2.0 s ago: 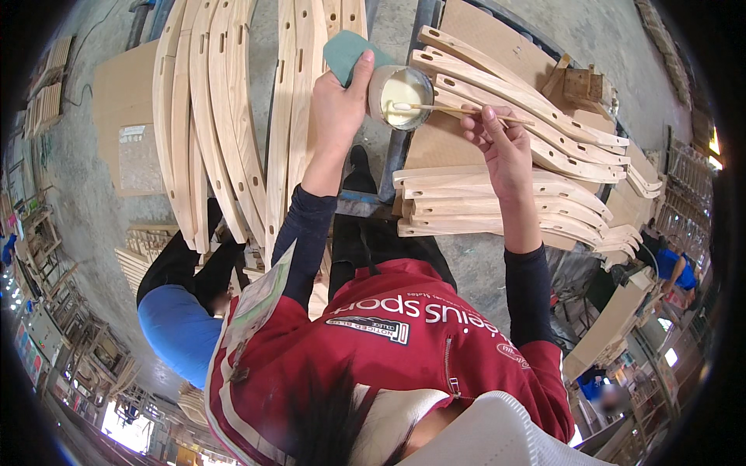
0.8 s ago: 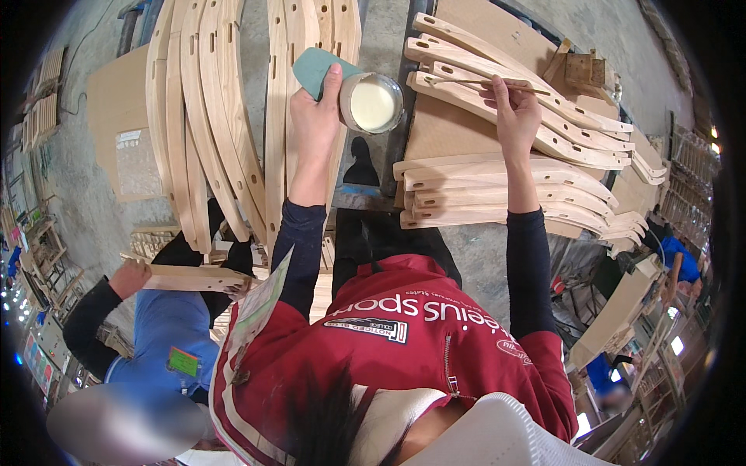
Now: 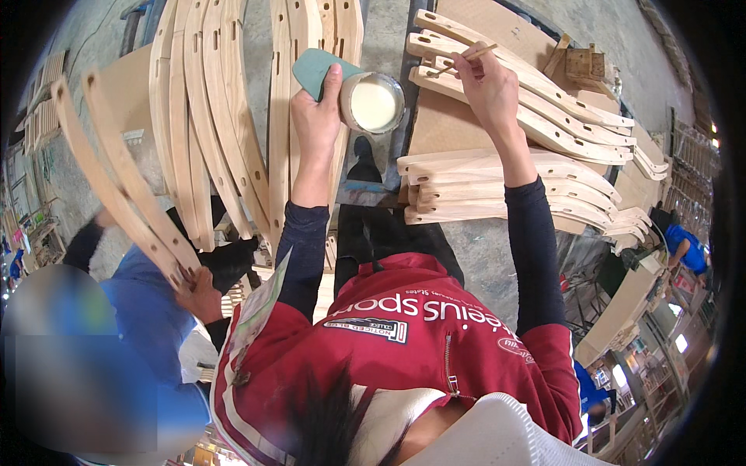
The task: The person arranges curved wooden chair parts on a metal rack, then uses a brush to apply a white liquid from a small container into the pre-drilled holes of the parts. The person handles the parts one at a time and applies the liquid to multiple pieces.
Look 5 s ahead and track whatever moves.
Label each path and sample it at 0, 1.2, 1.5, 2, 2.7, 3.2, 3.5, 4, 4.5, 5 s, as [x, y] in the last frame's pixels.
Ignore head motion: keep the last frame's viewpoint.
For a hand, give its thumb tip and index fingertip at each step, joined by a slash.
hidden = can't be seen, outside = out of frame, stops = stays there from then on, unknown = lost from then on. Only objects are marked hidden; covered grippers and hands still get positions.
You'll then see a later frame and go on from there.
small glue cup with teal flap: [372, 103] [436, 195] [429, 216] [387, 218] [362, 216] [361, 218] [359, 218] [350, 217] [360, 207] [395, 214]
thin wooden glue brush: [464, 59] [504, 235] [487, 237] [482, 213] [470, 189] [471, 187] [465, 191] [451, 203] [471, 225] [455, 254]
left hand: [334, 67]/[341, 82] [416, 161]/[411, 161] [407, 190]/[406, 185] [367, 192]/[365, 186] [336, 186]/[342, 184] [337, 187]/[341, 189] [335, 188]/[339, 185] [324, 187]/[329, 186] [334, 175]/[339, 177] [378, 180]/[371, 181]
right hand: [456, 56]/[464, 59] [500, 235]/[497, 229] [507, 239]/[504, 231] [500, 220]/[494, 214] [473, 186]/[473, 183] [476, 185]/[475, 183] [465, 187]/[466, 186] [442, 197]/[446, 195] [470, 224]/[470, 218] [458, 253]/[456, 246]

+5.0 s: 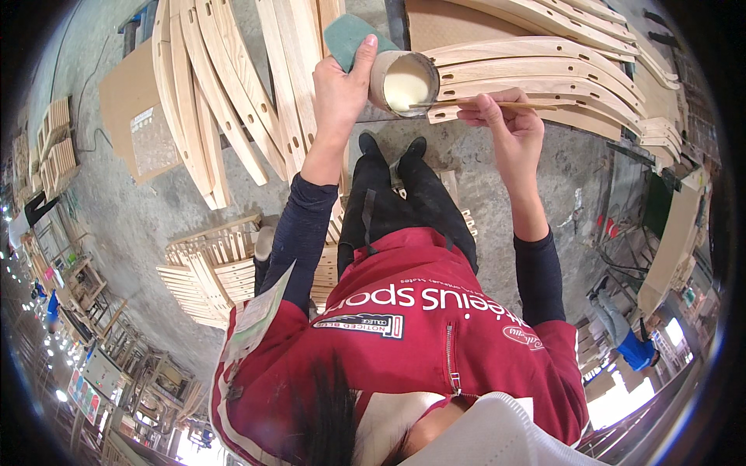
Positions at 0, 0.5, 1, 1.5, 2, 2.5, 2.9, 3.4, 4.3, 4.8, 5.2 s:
small glue cup with teal flap: [404, 83] [414, 88] [389, 96] [381, 101] [377, 102] [370, 105] [377, 97] [408, 92] [393, 101] [386, 109] [385, 112]
thin wooden glue brush: [483, 104] [478, 95] [498, 86] [501, 88] [499, 89] [480, 95] [488, 94] [485, 113] [506, 107] [496, 103] [496, 103]
left hand: [372, 39]/[372, 61] [388, 47]/[387, 58] [360, 61]/[361, 66] [351, 63]/[356, 72] [345, 65]/[349, 77] [337, 68]/[344, 79] [344, 61]/[349, 72] [379, 47]/[376, 63] [365, 64]/[363, 78] [358, 71]/[361, 79] [357, 74]/[360, 83]
right hand: [485, 99]/[481, 96] [499, 90]/[489, 92] [501, 80]/[498, 82] [505, 82]/[501, 85] [501, 82]/[498, 83] [472, 90]/[476, 89] [486, 93]/[487, 90] [484, 108]/[481, 106] [511, 102]/[508, 101] [502, 99]/[498, 100] [504, 100]/[500, 99]

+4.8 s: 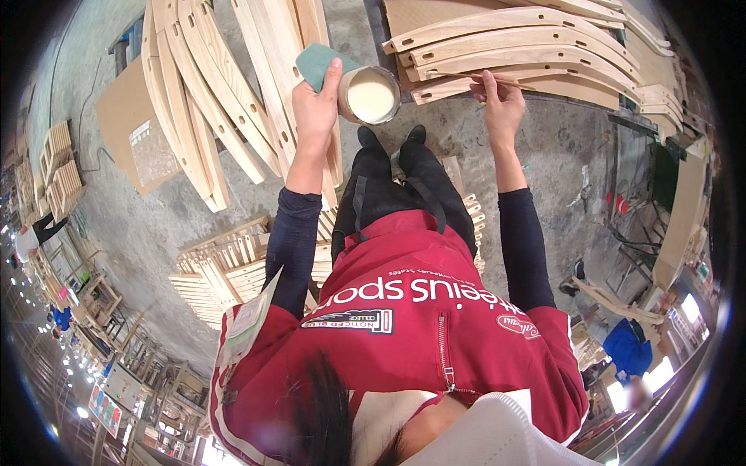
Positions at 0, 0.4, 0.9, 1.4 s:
thin wooden glue brush: [483, 78] [483, 78] [475, 84] [460, 96]
right hand: [488, 73]/[485, 74] [489, 73]/[487, 73] [466, 79]/[470, 80] [447, 89]/[450, 86]

